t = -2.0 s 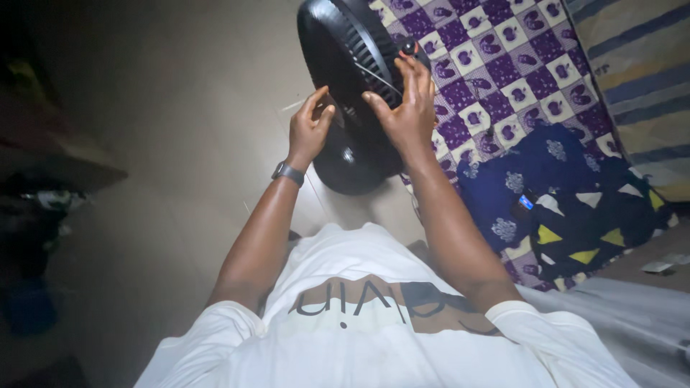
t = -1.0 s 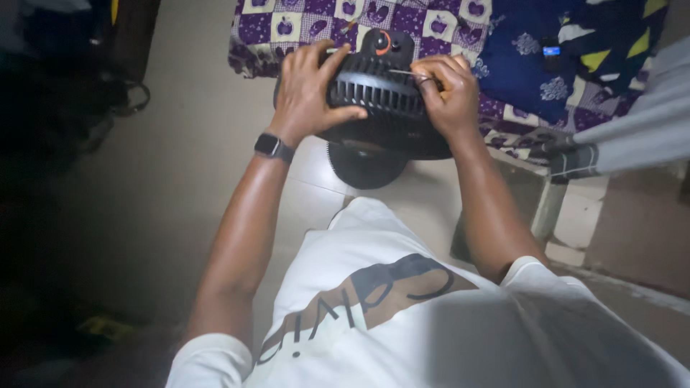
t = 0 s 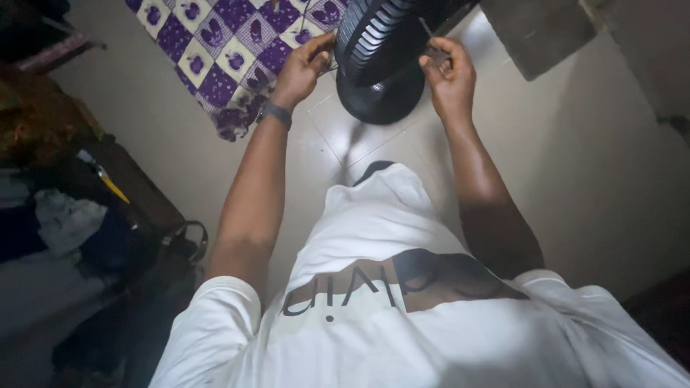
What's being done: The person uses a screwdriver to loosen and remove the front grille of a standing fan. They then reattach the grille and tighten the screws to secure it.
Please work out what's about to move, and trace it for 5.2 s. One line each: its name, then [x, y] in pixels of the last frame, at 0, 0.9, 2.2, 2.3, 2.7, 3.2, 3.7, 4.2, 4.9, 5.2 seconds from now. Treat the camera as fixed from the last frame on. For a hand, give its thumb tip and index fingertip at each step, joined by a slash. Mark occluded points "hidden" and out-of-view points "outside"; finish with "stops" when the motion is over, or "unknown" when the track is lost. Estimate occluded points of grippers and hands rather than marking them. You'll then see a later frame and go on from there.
black standing fan: [383, 38] [377, 46] [335, 17] [339, 19] [392, 18] [447, 0] [439, 12] [376, 68] stops
screwdriver with black and orange handle: [433, 41] [368, 136] hidden hidden [428, 92] outside outside outside outside outside
left hand: [329, 60]/[332, 40] [379, 73]/outside [317, 83]/[286, 16] [320, 82]/[288, 14] [374, 46]/outside [422, 19]/outside [345, 62]/[330, 32] [248, 33]/[245, 20] outside outside
right hand: [423, 65]/[435, 47] [395, 105]/[388, 103] [427, 50]/[416, 39] [427, 52]/[413, 40] [442, 75]/[424, 72] outside outside outside outside outside

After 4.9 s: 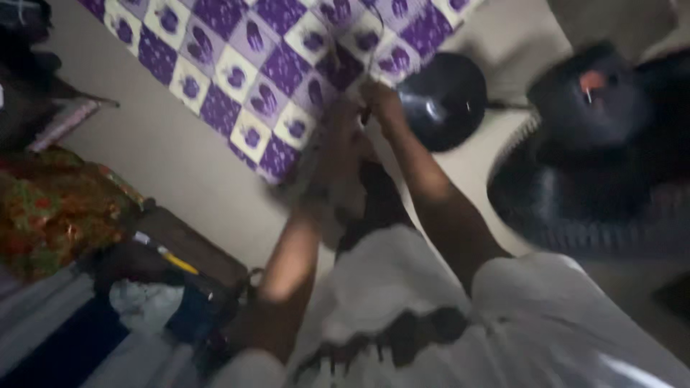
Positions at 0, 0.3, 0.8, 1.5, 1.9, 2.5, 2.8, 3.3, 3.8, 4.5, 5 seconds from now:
screwdriver with black and orange handle: [367, 106] [332, 60] [334, 68] stops
black power cord with plug: [377, 38] [377, 38] [372, 62] [374, 109] [381, 207] [429, 234] [448, 290] [494, 278] [547, 240] [545, 148] [550, 128]
left hand: [367, 148]/[357, 112] [346, 109]/[334, 81] [343, 95]/[338, 77] [361, 139]/[354, 103] [379, 235]/[368, 230] [416, 267]/[405, 281] [469, 292]/[467, 308] [472, 221]/[478, 231] [503, 234]/[498, 220] [567, 256]/[552, 243] [594, 276]/[580, 266]
right hand: [363, 94]/[358, 90] [326, 66]/[326, 57] [359, 48]/[371, 45] [370, 124]/[364, 125] [401, 226]/[397, 225] [434, 284]/[452, 263] [452, 360]/[463, 335] outside [651, 305]/[652, 288] [631, 132]/[622, 136] [678, 117]/[664, 109]

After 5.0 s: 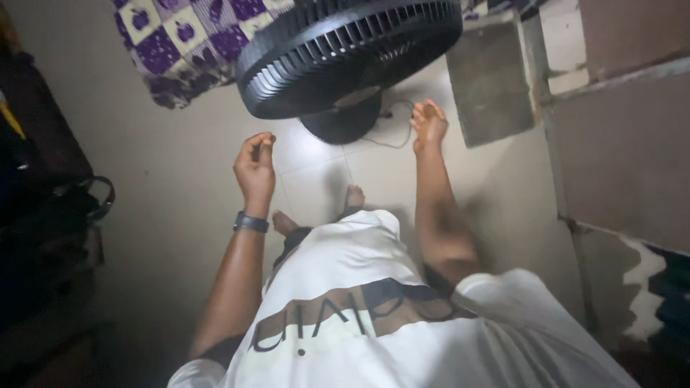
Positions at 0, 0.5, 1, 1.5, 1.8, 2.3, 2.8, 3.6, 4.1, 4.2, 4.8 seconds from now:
black standing fan: [350, 63] [352, 58] [337, 60] [340, 64] [335, 67] [331, 59] [333, 52] [344, 58] stops
left hand: [268, 138]/[267, 133] [280, 54]/[247, 23] [283, 63]/[242, 15] [314, 83]/[279, 31] [332, 116]/[303, 51] [326, 104]/[287, 34] [327, 106]/[290, 39] [341, 132]/[315, 65] [280, 110]/[309, 92] [262, 107]/[292, 124] [269, 126]/[311, 144]
right hand: [428, 101]/[427, 97] outside [418, 8]/outside [372, 23]/outside [340, 44]/[344, 5] [327, 55]/outside [331, 67]/[340, 1] [348, 93]/[365, 37] [413, 76]/[387, 67] [422, 74]/[395, 79] [406, 98]/[385, 117]

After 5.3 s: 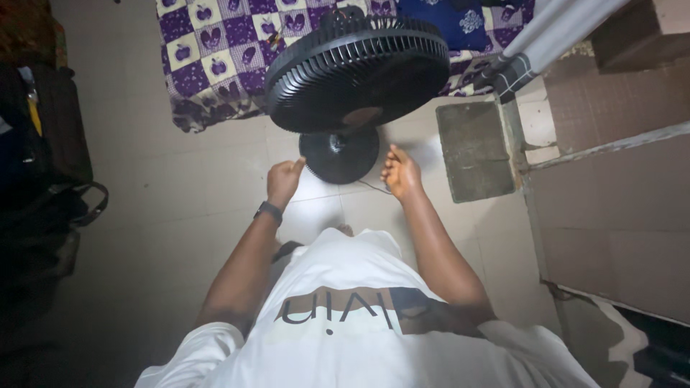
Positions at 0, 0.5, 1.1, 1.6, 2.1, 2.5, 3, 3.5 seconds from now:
left hand: [304, 159]/[294, 176] [299, 196]/[289, 190] [307, 211]/[300, 210] [331, 203]/[325, 205] [331, 204]/[327, 207] [338, 201]/[334, 204] stops
right hand: [395, 144]/[393, 155] [387, 178]/[385, 182] [407, 197]/[410, 205] [419, 181]/[412, 185] [415, 170]/[409, 177] [423, 167]/[415, 173] stops

